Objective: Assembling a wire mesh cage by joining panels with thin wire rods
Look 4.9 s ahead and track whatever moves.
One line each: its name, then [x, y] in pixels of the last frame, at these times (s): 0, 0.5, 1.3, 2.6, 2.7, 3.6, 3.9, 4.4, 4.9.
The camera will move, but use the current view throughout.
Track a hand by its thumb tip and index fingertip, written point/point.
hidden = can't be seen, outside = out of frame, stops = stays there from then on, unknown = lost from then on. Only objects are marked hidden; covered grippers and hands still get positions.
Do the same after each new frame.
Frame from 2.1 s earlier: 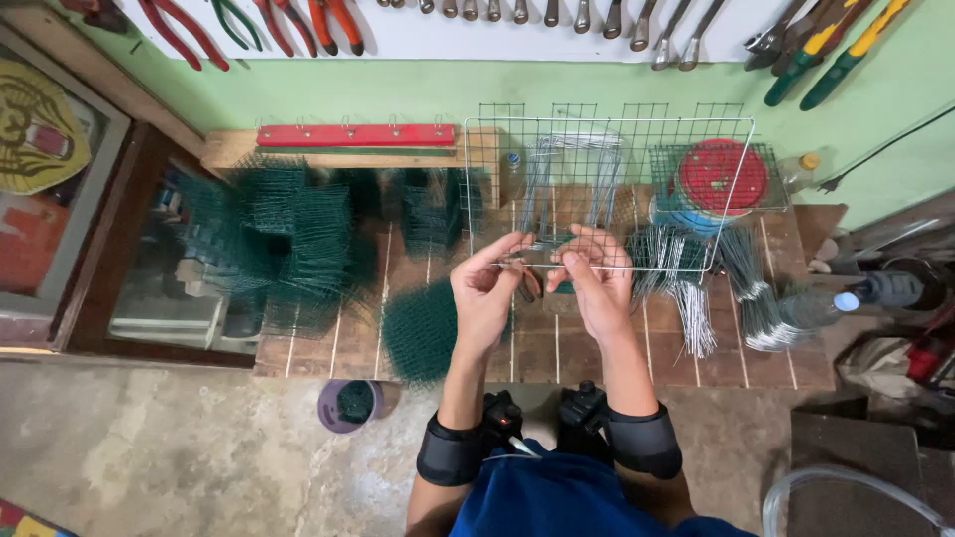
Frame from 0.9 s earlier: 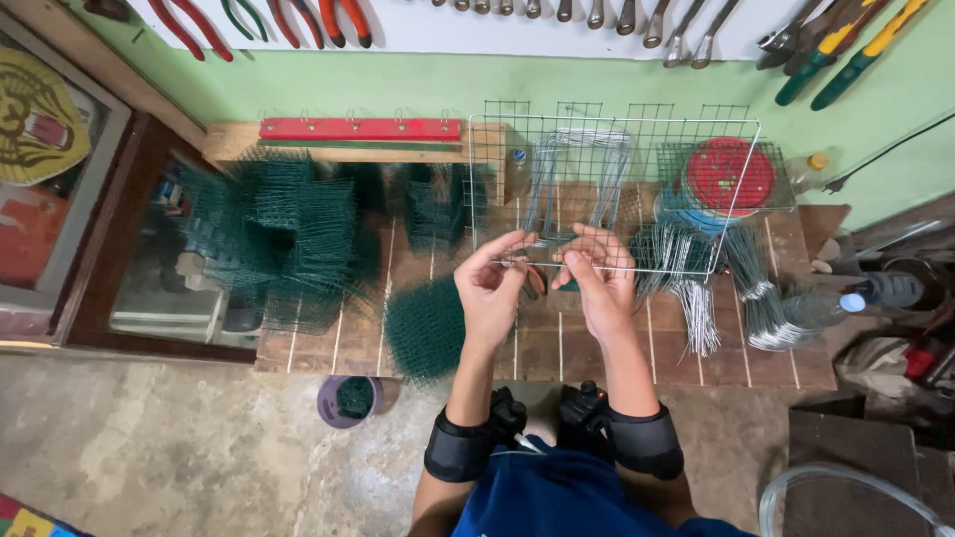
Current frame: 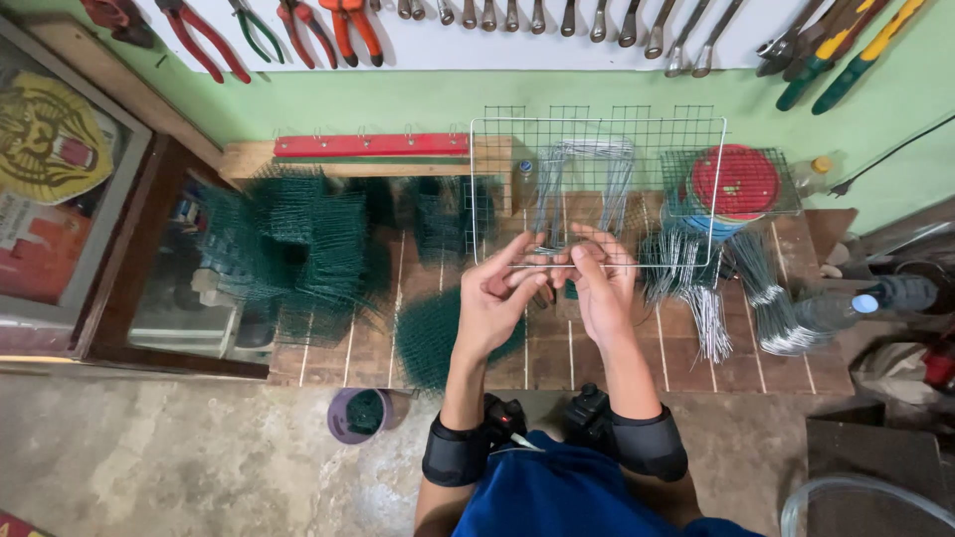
green wire mesh panel with silver wire frame: [595, 189] [598, 194] [617, 200] [635, 177] [636, 178] [629, 192] [634, 181] [627, 192] [639, 190]
left hand: [541, 280]/[529, 231] [538, 272]/[526, 239] [550, 275]/[536, 233] [594, 262]/[581, 216] [603, 266]/[586, 216] [596, 258]/[579, 227] [595, 260]/[576, 214] [576, 262]/[569, 226] [579, 266]/[579, 227]
right hand: [578, 252]/[575, 226] [573, 261]/[571, 233] [587, 263]/[583, 244] [643, 245]/[637, 214] [642, 241]/[637, 214] [633, 248]/[628, 225] [643, 242]/[638, 219] [629, 250]/[626, 230] [649, 251]/[643, 227]

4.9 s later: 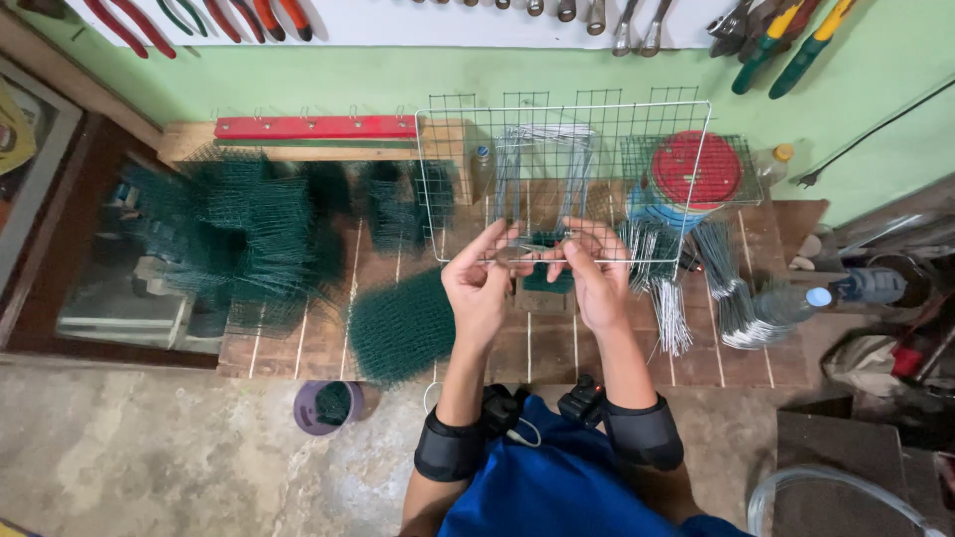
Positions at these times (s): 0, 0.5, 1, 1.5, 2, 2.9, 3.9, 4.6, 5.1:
green wire mesh panel with silver wire frame: [560, 182] [554, 187] [569, 190] [561, 180] [556, 179] [549, 190] [555, 187] [535, 195] [541, 193]
left hand: [501, 261]/[500, 220] [500, 263]/[499, 227] [509, 260]/[506, 222] [549, 277]/[534, 222] [534, 261]/[517, 220] [514, 261]/[506, 231] [549, 277]/[541, 229] [519, 267]/[512, 239] [524, 267]/[512, 227]
right hand: [571, 245]/[567, 221] [566, 249]/[562, 225] [590, 254]/[578, 227] [594, 235]/[583, 212] [585, 238]/[578, 212] [566, 252]/[562, 225] [585, 245]/[579, 221] [555, 259]/[551, 233] [568, 258]/[562, 221]

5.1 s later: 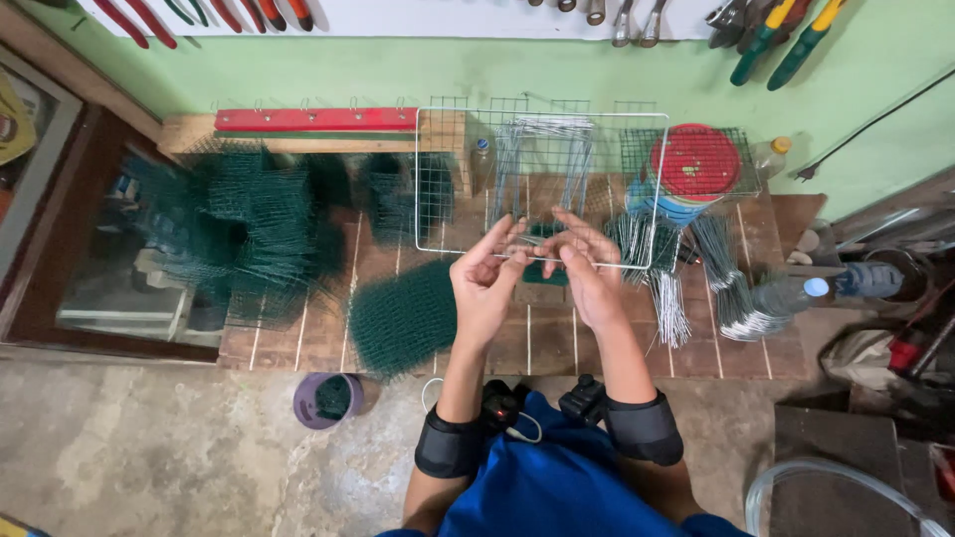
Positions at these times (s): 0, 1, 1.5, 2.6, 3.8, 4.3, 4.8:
green wire mesh panel with silver wire frame: [537, 182] [526, 169] [509, 179] [439, 177] [448, 175] [451, 179] [428, 188]
left hand: [520, 257]/[508, 216] [536, 244]/[527, 222] [516, 243]/[509, 225] [450, 252]/[444, 231] [482, 245]/[473, 214] [486, 255]/[481, 225] [469, 256]/[463, 229]
right hand: [564, 248]/[559, 211] [562, 238]/[619, 197] [541, 238]/[582, 198] [495, 241]/[515, 220] [531, 249]/[530, 226] [539, 250]/[548, 243] [515, 243]/[546, 243]

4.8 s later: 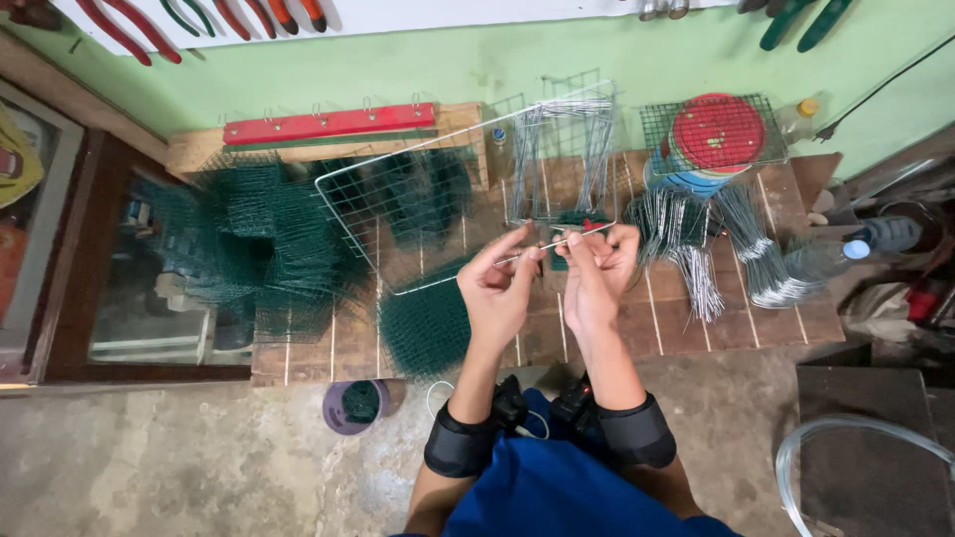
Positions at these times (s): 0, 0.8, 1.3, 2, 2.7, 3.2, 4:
green wire mesh panel with silver wire frame: [485, 189] [467, 186] [485, 183] [487, 197] [476, 190] [469, 187] [460, 190]
left hand: [534, 255]/[525, 229] [522, 252]/[511, 222] [522, 255]/[512, 221] [530, 260]/[527, 233] [526, 258]/[518, 229] [508, 254]/[494, 221] [510, 256]/[499, 227]
right hand: [575, 238]/[606, 236] [552, 248]/[583, 219] [556, 251]/[595, 218] [552, 252]/[591, 213] [546, 254]/[580, 210] [592, 251]/[611, 223] [588, 238]/[614, 218]

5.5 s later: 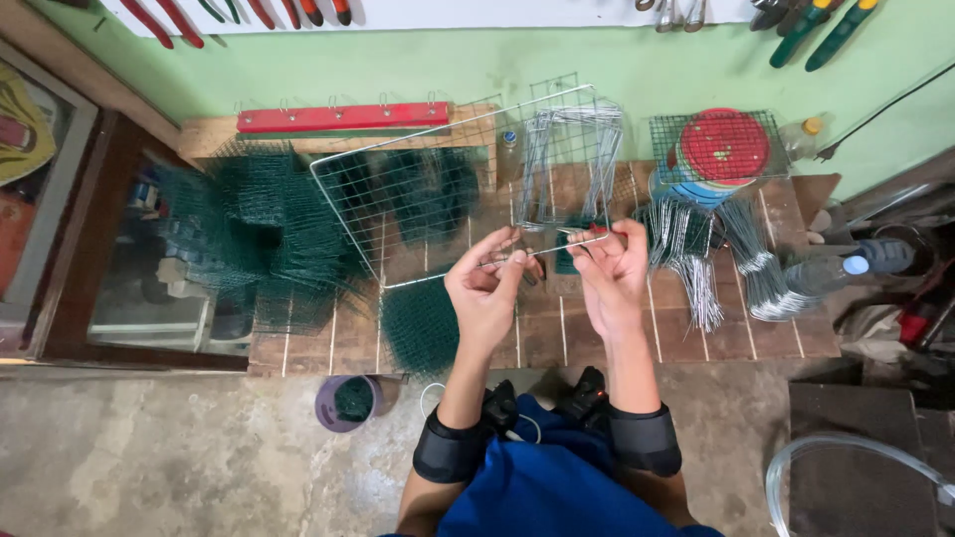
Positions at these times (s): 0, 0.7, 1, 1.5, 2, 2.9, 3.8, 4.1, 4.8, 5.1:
green wire mesh panel with silver wire frame: [475, 188] [490, 193] [475, 191] [490, 198] [484, 195] [575, 141] [566, 122] [574, 122] stops
left hand: [520, 257]/[511, 229] [535, 261]/[532, 238] [522, 257]/[515, 231] [529, 259]/[525, 236] [524, 260]/[507, 222] [518, 270]/[517, 232] [512, 277]/[502, 242] [505, 267]/[496, 243] [520, 273]/[510, 237] [521, 274]/[510, 236]
right hand: [579, 261]/[612, 225] [586, 253]/[626, 233] [580, 253]/[614, 222] [583, 247]/[610, 223] [580, 254]/[595, 225] [600, 243]/[612, 227] [587, 249]/[600, 239] [578, 252]/[595, 243] [588, 253]/[606, 245] [591, 253]/[608, 242]

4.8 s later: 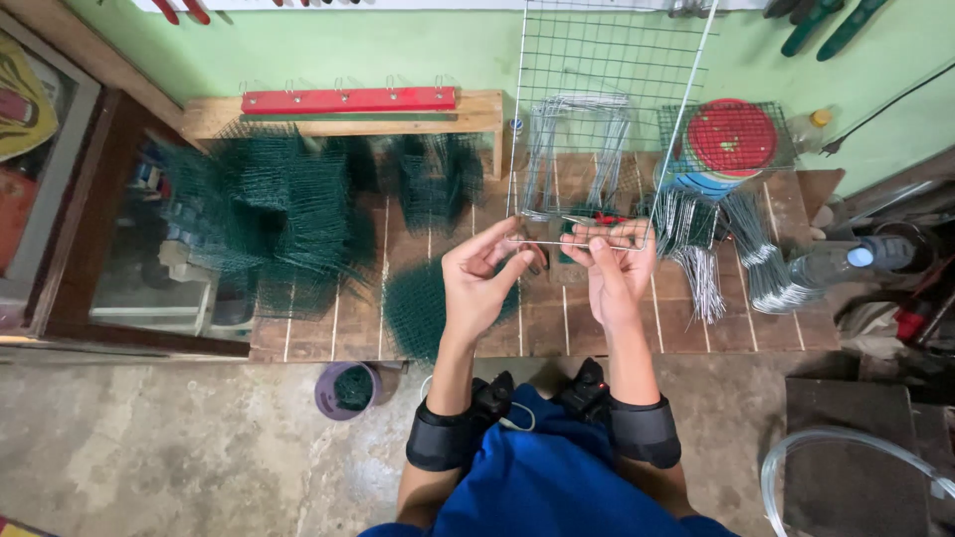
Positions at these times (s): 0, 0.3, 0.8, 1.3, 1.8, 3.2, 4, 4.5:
green wire mesh panel with silver wire frame: [597, 107] [593, 105] [588, 107] [586, 113] [591, 111] [566, 114] [570, 110] [560, 115]
left hand: [528, 257]/[518, 221] [528, 258]/[518, 220] [521, 248]/[512, 229] [519, 253]/[510, 239] [515, 257]/[510, 235] [504, 248]/[499, 234] [505, 248]/[514, 229] [500, 251]/[505, 237]
right hand: [597, 240]/[615, 231] [599, 239]/[617, 228] [588, 242]/[609, 234] [590, 246]/[610, 237] [594, 245]/[615, 235] [582, 243]/[601, 232] [588, 238]/[601, 227] [577, 243]/[593, 230]

